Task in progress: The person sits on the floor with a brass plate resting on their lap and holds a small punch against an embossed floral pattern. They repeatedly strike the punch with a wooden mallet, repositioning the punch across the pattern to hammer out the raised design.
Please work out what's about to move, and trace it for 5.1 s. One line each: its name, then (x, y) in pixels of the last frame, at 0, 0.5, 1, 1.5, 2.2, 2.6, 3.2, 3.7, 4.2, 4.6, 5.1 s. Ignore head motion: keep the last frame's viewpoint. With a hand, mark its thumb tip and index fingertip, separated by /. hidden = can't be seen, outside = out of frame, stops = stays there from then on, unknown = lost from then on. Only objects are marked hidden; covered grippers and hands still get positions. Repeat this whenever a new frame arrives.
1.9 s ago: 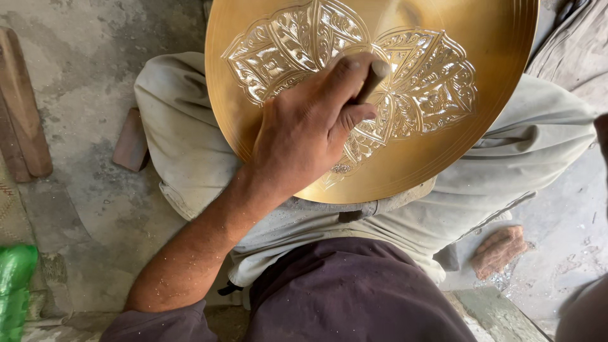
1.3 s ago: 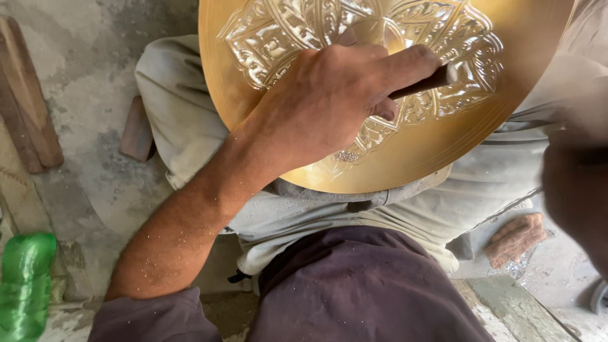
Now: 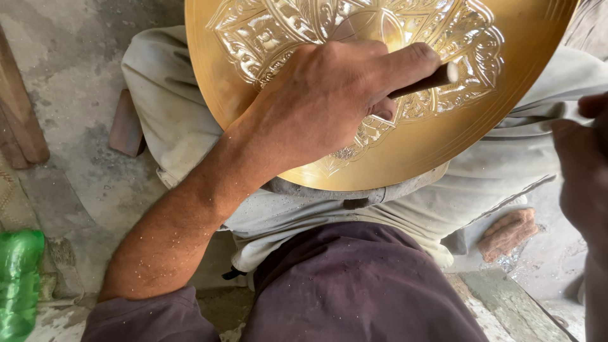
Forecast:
small metal punch: (421, 83) (417, 78) (411, 82) (241, 140) (278, 189) (346, 106) (343, 127) (348, 127) (388, 84) (394, 80) (364, 78)
wooden mallet stick: hidden (606, 128) (577, 76) (570, 168) (586, 190) outside outside outside outside outside hidden
left hand: (404, 93)/(429, 61) (399, 100)/(413, 62) (412, 100)/(427, 59) (276, 147)/(254, 138) (320, 182)/(295, 184) (393, 89)/(360, 91) (383, 85)/(358, 89) (384, 98)/(355, 104) (404, 88)/(389, 63) (400, 94)/(392, 74) (394, 87)/(365, 80)
right hand: (564, 104)/(559, 93) (574, 103)/(558, 99) (558, 124)/(561, 124) (514, 165)/(547, 153) (534, 180)/(552, 171) (599, 142)/outside outside outside outside outside outside

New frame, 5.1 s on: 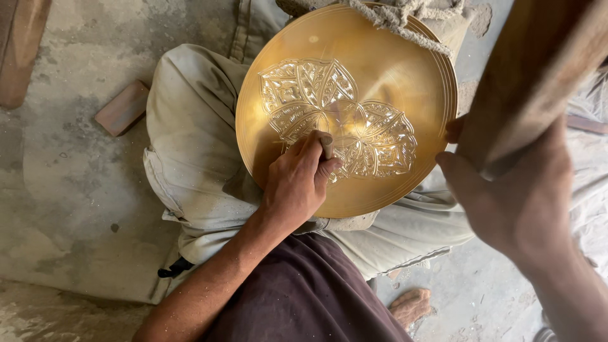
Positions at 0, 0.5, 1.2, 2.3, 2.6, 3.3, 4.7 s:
small metal punch: (327, 148) (329, 161) hidden (339, 157) (341, 158) (343, 159) (371, 194)
wooden mallet stick: (527, 85) (464, 150) (445, 167) (466, 150) (444, 160) (448, 159) (440, 255)
left hand: (342, 159)/(327, 149) (339, 163)/(331, 150) (330, 168)/(317, 159) (349, 170)/(340, 156) (349, 171)/(340, 156) (349, 172)/(342, 156) (355, 192)/(383, 190)
right hand: (459, 154)/(499, 105) (466, 131)/(453, 114) (444, 159)/(426, 137) (488, 175)/(494, 141) (479, 168)/(475, 143) (473, 183)/(472, 164) (401, 269)/(428, 254)

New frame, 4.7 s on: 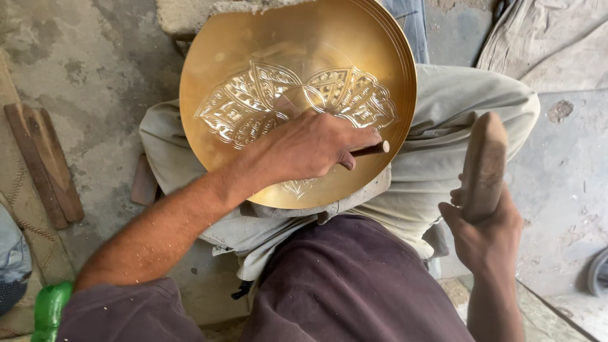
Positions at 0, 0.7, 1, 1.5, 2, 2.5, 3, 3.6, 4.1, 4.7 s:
small metal punch: (369, 150) (369, 160) (372, 160) (370, 161) (367, 141) (302, 155) (329, 135) (314, 134) (312, 138) (300, 169)
wooden mallet stick: (483, 173) (434, 198) (480, 196) (439, 194) (457, 176) (448, 62) (439, 80) (457, 86) (393, 81) (366, 113)
left hand: (352, 156)/(378, 140) (345, 154)/(363, 154) (349, 155)/(366, 152) (344, 153)/(369, 153) (357, 147)/(369, 130) (325, 151)/(309, 149) (341, 145)/(330, 133) (327, 145)/(313, 125) (327, 150)/(312, 137) (319, 156)/(301, 151)
right hand: (444, 205)/(469, 177) (441, 208)/(454, 197) (434, 215)/(452, 199) (444, 207)/(459, 192) (445, 204)/(465, 180) (453, 103)/(478, 67) (474, 98)/(457, 70) (495, 100)/(491, 74) (434, 95)/(426, 58) (405, 106)/(386, 77)

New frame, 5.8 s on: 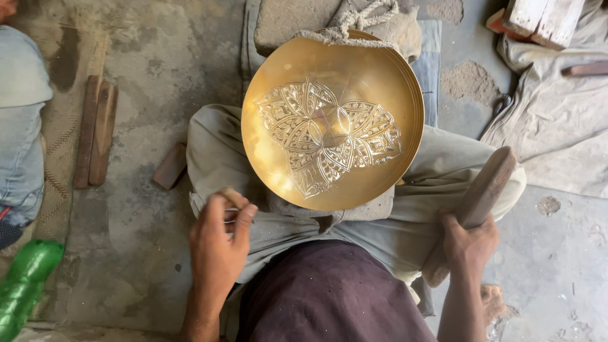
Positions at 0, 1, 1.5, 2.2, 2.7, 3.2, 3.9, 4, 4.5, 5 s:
small metal punch: (235, 201) (287, 209) (340, 134) (354, 149) (369, 170) (347, 145) (362, 161) (366, 167) (350, 146) (354, 158)
wooden mallet stick: (470, 216) (470, 227) (469, 225) (462, 177) (460, 226) (468, 154) (467, 186) (426, 200) (484, 162) (429, 185)
left hand: (252, 205)/(239, 199) (302, 227)/(296, 209) (350, 152)/(345, 131) (355, 165)/(355, 148) (348, 165)/(377, 165) (348, 160)/(348, 139) (353, 165)/(372, 154) (350, 174)/(373, 161) (347, 160)/(351, 141) (351, 165)/(361, 148)
right hand: (445, 208)/(462, 207) (446, 220)/(460, 219) (443, 221)/(456, 221) (461, 181)/(468, 155) (418, 237)/(444, 222) (464, 179)/(491, 162) (439, 202)/(460, 176) (435, 217)/(444, 195) (463, 198)/(492, 176) (455, 199)/(459, 175)

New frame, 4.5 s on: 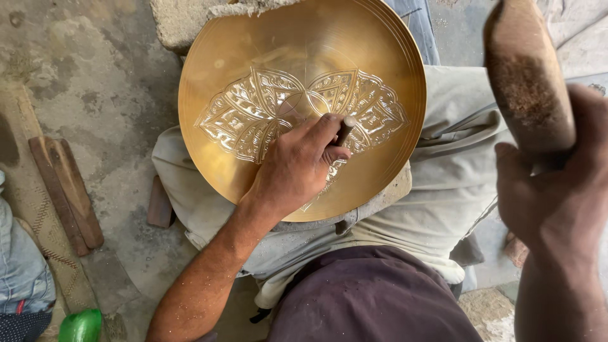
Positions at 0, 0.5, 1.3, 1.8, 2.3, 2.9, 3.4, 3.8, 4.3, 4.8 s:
small metal punch: (344, 131) (354, 144) (342, 131) (362, 139) (376, 144) (340, 140) (292, 121) (333, 130) (364, 138) (303, 148)
wooden mallet stick: (530, 95) (460, 148) (575, 104) (524, 143) (546, 143) (465, 110) (508, 100) (503, 88) (477, 118) (432, 98)
left hand: (347, 148)/(343, 126) (354, 153)/(359, 130) (341, 148)/(342, 126) (357, 157)/(363, 132) (370, 163)/(380, 131) (352, 152)/(341, 137) (319, 132)/(306, 129) (343, 144)/(337, 125) (349, 148)/(369, 129) (322, 148)/(309, 150)
right hand: (509, 150)/(548, 113) (500, 158)/(500, 126) (513, 127)/(534, 95) (492, 156)/(500, 133) (491, 187)/(536, 159) (499, 128)/(503, 91) (530, 134)/(538, 95) (524, 120)/(544, 88) (477, 123)/(486, 102) (446, 99)/(431, 52)

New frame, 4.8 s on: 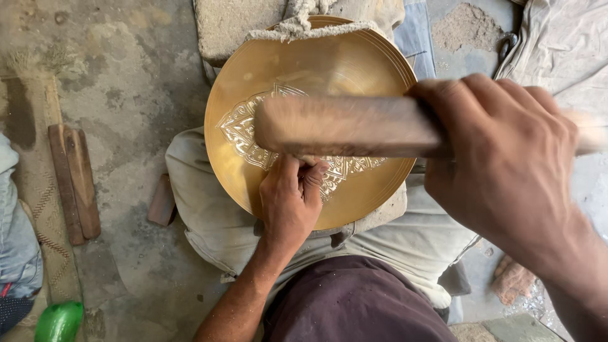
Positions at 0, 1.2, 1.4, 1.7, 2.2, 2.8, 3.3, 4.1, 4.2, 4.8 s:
small metal punch: (309, 161) (286, 148) (297, 151) (301, 163) (296, 182) (216, 184) (243, 213) (386, 126) (385, 134) (373, 129)
wooden mallet stick: (427, 128) (497, 175) (478, 130) (422, 116) (445, 129) (506, 209) (494, 193) (546, 102) (531, 131) (549, 45)
left hand: (327, 163)/(314, 164) (310, 153)/(297, 155) (317, 157)/(302, 156) (320, 161)/(305, 162) (318, 160)/(303, 164) (240, 190)/(225, 187) (265, 211)/(253, 207) (390, 142)/(390, 118) (390, 142)/(389, 121) (380, 142)/(373, 126)
right hand: (439, 131)/(429, 90) (446, 209)/(468, 185) (442, 169)/(471, 137) (426, 99)/(416, 71) (422, 105)/(403, 87) (470, 210)/(487, 203) (467, 195)/(485, 186) (512, 147)/(537, 110) (526, 135)/(529, 106) (527, 97)/(534, 58)

